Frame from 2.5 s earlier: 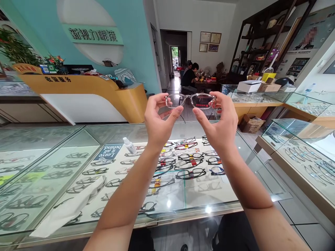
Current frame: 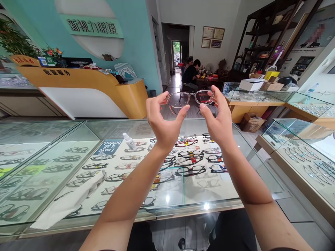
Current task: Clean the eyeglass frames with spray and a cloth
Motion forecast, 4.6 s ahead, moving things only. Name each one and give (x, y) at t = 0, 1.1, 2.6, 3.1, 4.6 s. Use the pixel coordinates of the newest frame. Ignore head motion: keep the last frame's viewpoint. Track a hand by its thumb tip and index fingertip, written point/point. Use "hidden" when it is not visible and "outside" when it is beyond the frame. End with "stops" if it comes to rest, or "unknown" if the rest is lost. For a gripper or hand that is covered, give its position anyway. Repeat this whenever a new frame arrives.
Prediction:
clear-framed eyeglasses: (191, 98) (189, 100) (191, 100) (186, 97) (196, 114)
left hand: (190, 108)/(169, 94) (188, 106)/(169, 93) (189, 106)/(172, 94) (184, 106)/(164, 87) (199, 121)/(188, 97)
right hand: (201, 107)/(209, 85) (199, 106)/(203, 95) (200, 106)/(207, 91) (199, 107)/(207, 84) (199, 117)/(199, 118)

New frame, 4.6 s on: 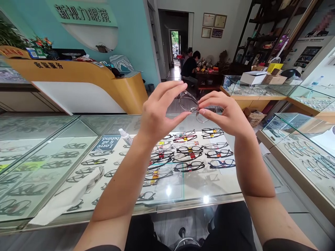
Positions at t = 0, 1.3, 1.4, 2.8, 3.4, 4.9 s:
clear-framed eyeglasses: (194, 108) (192, 98) (193, 98) (214, 138) stops
black round eyeglasses with yellow tag: hidden hidden hidden hidden (215, 132) (192, 95)
left hand: (197, 116)/(185, 89) (196, 106)/(194, 107) (196, 107)/(194, 108) (215, 138)/(213, 136) (214, 132)/(211, 131) (191, 96)/(187, 101)
right hand: (198, 112)/(197, 113) (195, 108)/(190, 105) (195, 111)/(190, 106) (243, 116)/(243, 125) (242, 119)/(247, 126) (203, 92)/(202, 104)

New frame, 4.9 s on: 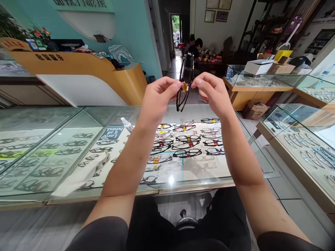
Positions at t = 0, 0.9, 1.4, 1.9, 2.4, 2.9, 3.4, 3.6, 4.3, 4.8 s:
black round eyeglasses with yellow tag: (185, 82) (169, 81) (147, 70) (155, 72) (164, 76) (174, 82) (178, 85) (180, 86) (182, 96) (181, 92)
left hand: (184, 84)/(182, 89) (168, 83)/(169, 87) (145, 71)/(153, 79) (159, 75)/(159, 81) (166, 80)/(166, 85) (174, 85)/(174, 89) (178, 89)/(177, 93) (180, 91)/(178, 95) (182, 98)/(182, 105) (181, 93)/(181, 98)
right hand: (194, 79)/(196, 92) (192, 89)/(197, 94) (186, 83)/(193, 91) (171, 105)/(166, 101) (171, 104)/(168, 92) (179, 93)/(183, 96) (183, 88)/(186, 92) (188, 85)/(189, 90) (210, 78)/(207, 80) (208, 75)/(207, 61)

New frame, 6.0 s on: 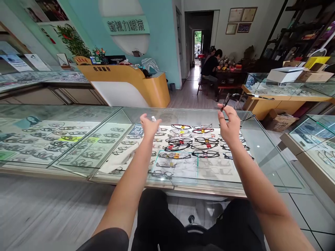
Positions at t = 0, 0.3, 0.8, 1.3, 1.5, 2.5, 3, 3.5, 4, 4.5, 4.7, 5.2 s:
black round eyeglasses with yellow tag: (227, 102) (228, 104) (225, 109) (222, 91) (215, 97) (223, 92) (226, 90) (225, 91) (218, 96) (216, 97) (217, 97) (214, 100)
small white spray bottle: (154, 121) (156, 123) (199, 105) (204, 97) (200, 98) (212, 112) (202, 101) (165, 101) (162, 117) stops
white cleaning cloth: (118, 158) (118, 158) (118, 158) (118, 158) (118, 158) (118, 158) (118, 158) (118, 158) (118, 158) (118, 158) (118, 158) (125, 150)
left hand: (160, 121)/(148, 115) (162, 125)/(157, 124) (189, 89)/(200, 106) (194, 81)/(204, 105) (197, 85)/(202, 106) (216, 100)/(210, 118) (196, 85)/(204, 107) (170, 105)/(169, 103) (166, 120)/(164, 120) (165, 122)/(159, 118) (158, 128)/(153, 124) (124, 145)/(117, 151)
right hand: (220, 113)/(217, 106) (220, 113)/(217, 110) (220, 113)/(215, 112) (219, 93)/(215, 100) (213, 98)/(209, 106) (221, 91)/(215, 96) (224, 88)/(217, 95) (224, 87)/(217, 95) (218, 95)/(212, 99) (215, 97)/(209, 101) (216, 98)/(210, 101) (213, 102)/(207, 105)

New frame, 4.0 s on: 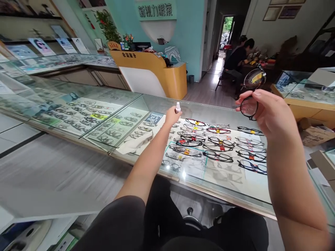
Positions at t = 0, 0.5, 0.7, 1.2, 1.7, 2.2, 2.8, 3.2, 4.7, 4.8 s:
black round eyeglasses with yellow tag: (251, 94) (248, 95) (249, 96) (246, 99) (247, 100) (254, 99) (265, 99) (276, 93) (242, 102) (242, 102)
white cleaning cloth: (135, 144) (135, 144) (135, 144) (140, 137) (138, 133) (160, 135) (194, 128) (243, 99) (242, 93) (243, 92)
left hand: (181, 113)/(179, 113) (180, 114)/(175, 109) (172, 120)/(169, 115) (140, 131)/(133, 136) (152, 116)/(143, 114) (170, 104)/(165, 117) (198, 95)/(184, 101) (241, 76)/(222, 88) (243, 88)/(232, 85) (244, 88)/(231, 83)
right hand: (251, 94)/(241, 97) (246, 96)/(237, 100) (248, 96)/(239, 99) (243, 101)/(234, 104) (246, 102)/(235, 106) (251, 100)/(240, 105) (270, 95)/(250, 106) (283, 89)/(259, 103) (245, 98)/(232, 110) (245, 98)/(233, 111)

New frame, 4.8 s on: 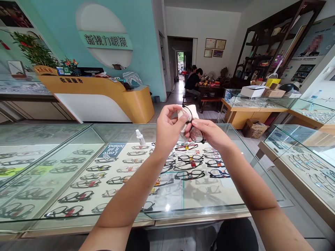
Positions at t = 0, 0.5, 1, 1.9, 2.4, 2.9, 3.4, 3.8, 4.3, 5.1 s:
black round eyeglasses with yellow tag: (192, 124) (192, 124) (192, 125) (190, 128) (193, 124) (197, 124) (193, 128) (189, 123) (188, 122) (186, 129)
left hand: (190, 113)/(180, 109) (194, 115)/(189, 118) (192, 117)/(189, 124) (188, 111)/(188, 121) (197, 118)/(191, 118) (192, 116)/(191, 119) (185, 108)/(184, 120) (190, 113)/(186, 115) (186, 119)/(181, 116) (186, 110)/(184, 117)
right hand: (192, 121)/(187, 133) (193, 124)/(189, 136) (193, 126)/(189, 136) (189, 128)/(187, 140) (193, 123)/(190, 132) (195, 121)/(194, 133) (191, 125)/(189, 138) (186, 120)/(185, 131) (186, 119)/(185, 130) (186, 129)/(182, 135)

